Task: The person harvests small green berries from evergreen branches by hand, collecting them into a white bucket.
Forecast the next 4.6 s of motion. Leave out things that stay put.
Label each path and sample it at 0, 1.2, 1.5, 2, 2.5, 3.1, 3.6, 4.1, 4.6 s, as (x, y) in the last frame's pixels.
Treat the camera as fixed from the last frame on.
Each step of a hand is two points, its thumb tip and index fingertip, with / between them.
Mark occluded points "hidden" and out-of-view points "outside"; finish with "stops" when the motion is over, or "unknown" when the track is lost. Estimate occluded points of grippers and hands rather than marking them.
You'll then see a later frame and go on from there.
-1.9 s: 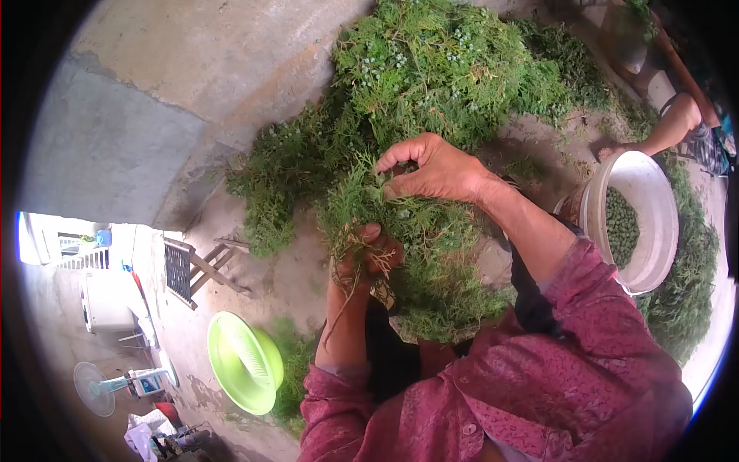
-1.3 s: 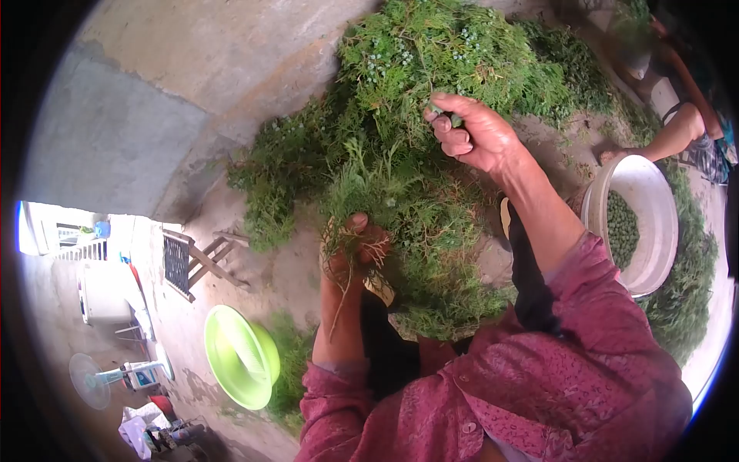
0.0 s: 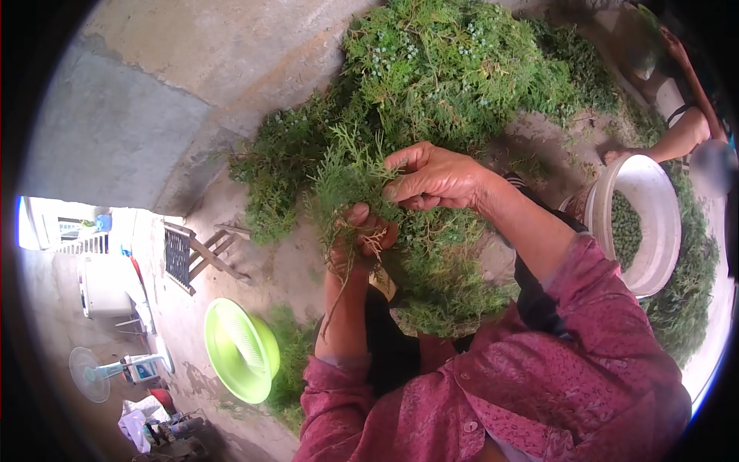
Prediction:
evergreen sprig with thin brown stem: (350, 196) (379, 198) (377, 196) (381, 201) (381, 196) (377, 207) (393, 224) (393, 227) (381, 225)
handful of small green berries: hidden hidden hidden (459, 133) (412, 184) (412, 185) (412, 186) (414, 187) (435, 183)
left hand: (363, 206)/(352, 230) (381, 207)/(375, 210) (381, 206)/(376, 209) (372, 213)/(371, 210) (390, 212)/(383, 214) (384, 208)/(385, 204) (392, 206)/(397, 211) (387, 208)/(397, 206) (378, 207)/(382, 217)
right hand: (389, 195)/(389, 176) (414, 158)/(419, 166) (407, 182)/(411, 179) (453, 109)/(441, 126) (391, 197)/(397, 185) (392, 177)/(391, 181) (399, 193)/(392, 182) (402, 201)/(398, 187) (412, 178)/(416, 182)

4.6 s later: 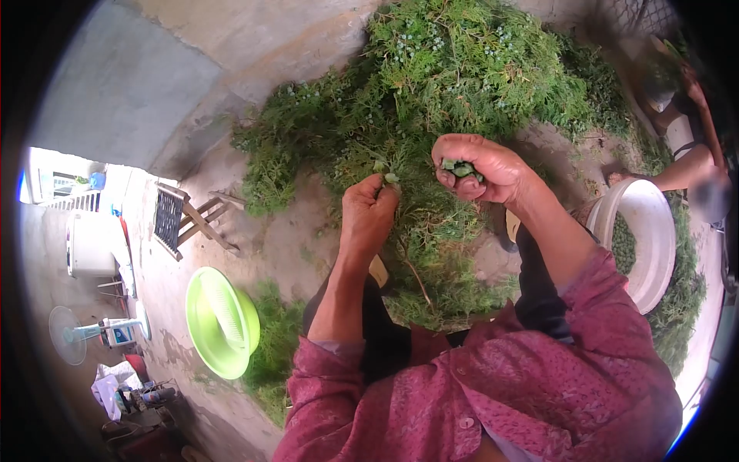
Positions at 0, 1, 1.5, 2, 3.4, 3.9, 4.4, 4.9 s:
evergreen sprig with thin brown stem: (395, 206) (415, 207) (413, 205) (388, 171) hidden hidden hidden hidden
handful of small green berries: (461, 170) (463, 167) (439, 167) hidden hidden hidden hidden hidden
left hand: (395, 187)/(397, 198) (409, 200)/(404, 203) (405, 202)/(403, 200) (363, 165)/(366, 169) (301, 177)/(304, 169) (300, 182)/(310, 175) (302, 182)/(311, 175) (284, 182)/(294, 175)
right hand: (439, 161)/(441, 166) (437, 150)/(429, 152) (433, 182)/(431, 171) (518, 111)/(514, 112) (416, 301)/(413, 288) (418, 208)/(427, 203) (420, 214)/(423, 211) (408, 220)/(412, 218)

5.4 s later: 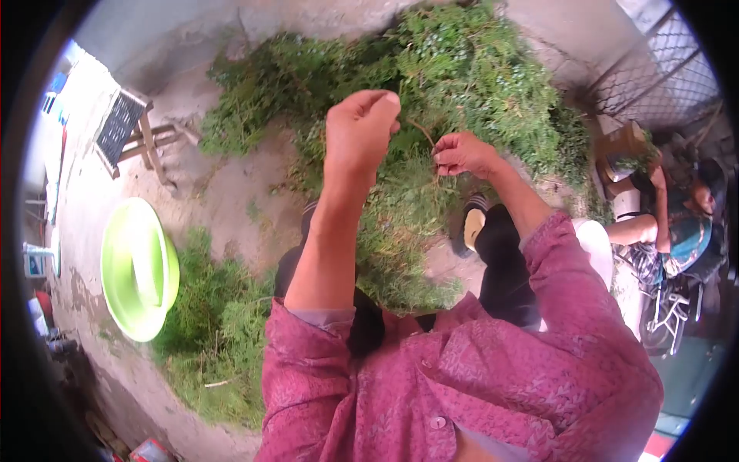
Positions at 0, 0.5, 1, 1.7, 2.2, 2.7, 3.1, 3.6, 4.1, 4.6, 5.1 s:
evergreen branch with pale forked stem: (425, 185) (453, 138) (445, 92) (464, 114) (424, 115) (431, 114) (397, 121) (425, 125) (397, 118) (419, 122) (394, 114)
left hand: (393, 99)/(397, 100) (452, 133)/(444, 118) (435, 86)/(431, 77) (455, 84)/(453, 84) (407, 76)/(419, 85) (411, 81)/(422, 78) (378, 79)/(383, 75) (409, 85)/(418, 82) (363, 75)/(382, 70) (397, 76)/(412, 86) (362, 73)/(377, 74)
right hand: (437, 160)/(435, 160) (457, 117)/(457, 116) (524, 113)/(520, 106) (523, 118)/(519, 105) (506, 137)/(506, 135) (491, 131)/(477, 125) (466, 148)/(464, 156) (496, 176)/(508, 188) (487, 137)/(475, 147) (467, 140)/(458, 139) (501, 173)/(489, 182)

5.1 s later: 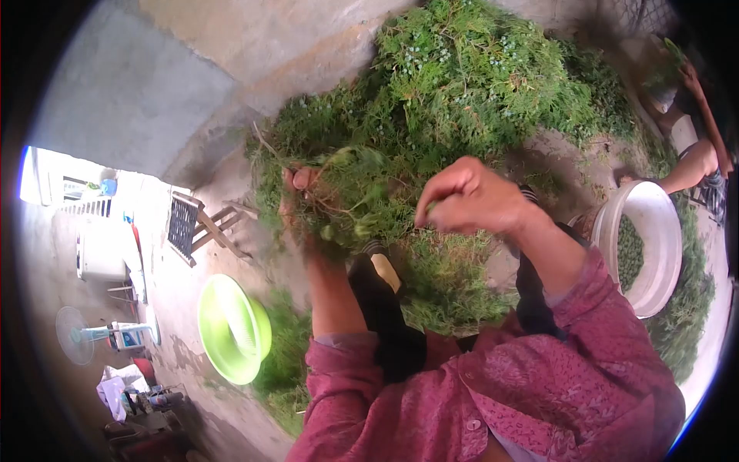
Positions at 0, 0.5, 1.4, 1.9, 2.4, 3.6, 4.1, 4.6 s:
evergreen branch with pale forked stem: (331, 194) (349, 197) (362, 186) (363, 181) (356, 197) (375, 194) (374, 194) (365, 196)
handful of small green berries: hidden (413, 207) hidden hidden (410, 190) hidden hidden hidden
left hand: (290, 176)/(301, 172) (310, 164)/(324, 158) (325, 161)/(342, 154) (331, 160)/(346, 174) (314, 167)/(332, 167) (353, 172)/(371, 174) (355, 170)/(374, 175) (344, 169)/(361, 172)
right hand: (428, 218)/(428, 226) (388, 193)/(377, 179) (396, 188)/(390, 179) (391, 181)/(386, 166) (405, 168)/(395, 169) (416, 191)/(397, 175) (410, 200)/(394, 190) (404, 189)/(397, 185)

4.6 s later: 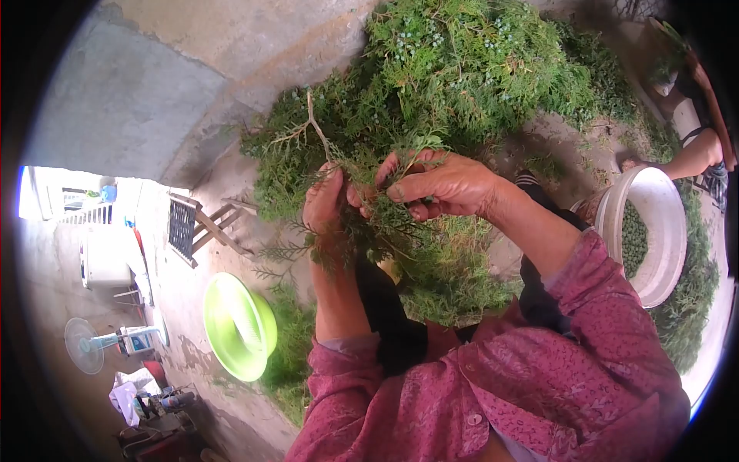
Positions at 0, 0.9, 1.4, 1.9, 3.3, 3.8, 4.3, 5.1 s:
evergreen branch with pale forked stem: (354, 194) (358, 176) (395, 176) (396, 191) (386, 194) (388, 201) (398, 212) (357, 213)
handful of small green berries: hidden (489, 150) (490, 169) (445, 190) (448, 210) (459, 215) (462, 222) hidden
left hand: (331, 166)/(349, 169) (327, 150)/(337, 165) (448, 189)/(441, 188) (427, 205)/(419, 176) (423, 203)/(424, 196) (415, 194)/(427, 196) (434, 217)/(442, 218) (366, 176)/(380, 183)
right hand: (394, 186)/(388, 180) (487, 117)/(475, 138) (511, 123)/(477, 150) (448, 138)/(421, 167) (445, 192)/(439, 193) (463, 194)/(436, 195) (461, 207)/(445, 202) (677, 196)/(678, 187)

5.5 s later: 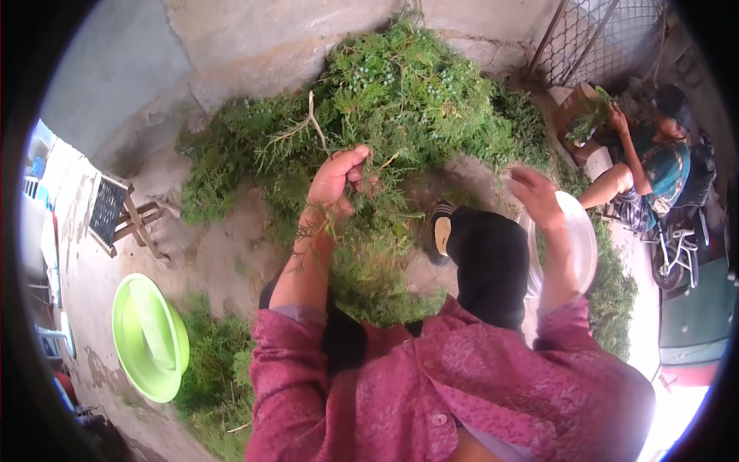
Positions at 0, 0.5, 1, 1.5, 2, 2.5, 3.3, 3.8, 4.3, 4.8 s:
evergreen branch with pale forked stem: (346, 176) (336, 178) (351, 168) (367, 161) (376, 168) (337, 163) (328, 165) (353, 155) (367, 157) (338, 150)
handful of small green berries: hidden hidden hidden hidden hidden (438, 126) hidden hidden (420, 149) (457, 116)
left hand: (361, 146)/(368, 159) (350, 149)/(356, 159) (360, 149)/(363, 157) (369, 146)/(373, 153) (398, 161)/(395, 175) (341, 137)/(347, 149) (326, 134)/(332, 138) (348, 140)/(357, 144) (383, 162)/(382, 167) (333, 150)/(336, 155)
right hand: (514, 184)/(514, 170) (399, 143)/(388, 134) (410, 124)/(395, 121) (425, 132)/(408, 122) (422, 136)/(410, 123) (440, 115)/(430, 115) (384, 160)/(387, 161) (407, 136)/(407, 141) (412, 129)/(412, 133) (443, 106)/(442, 104)

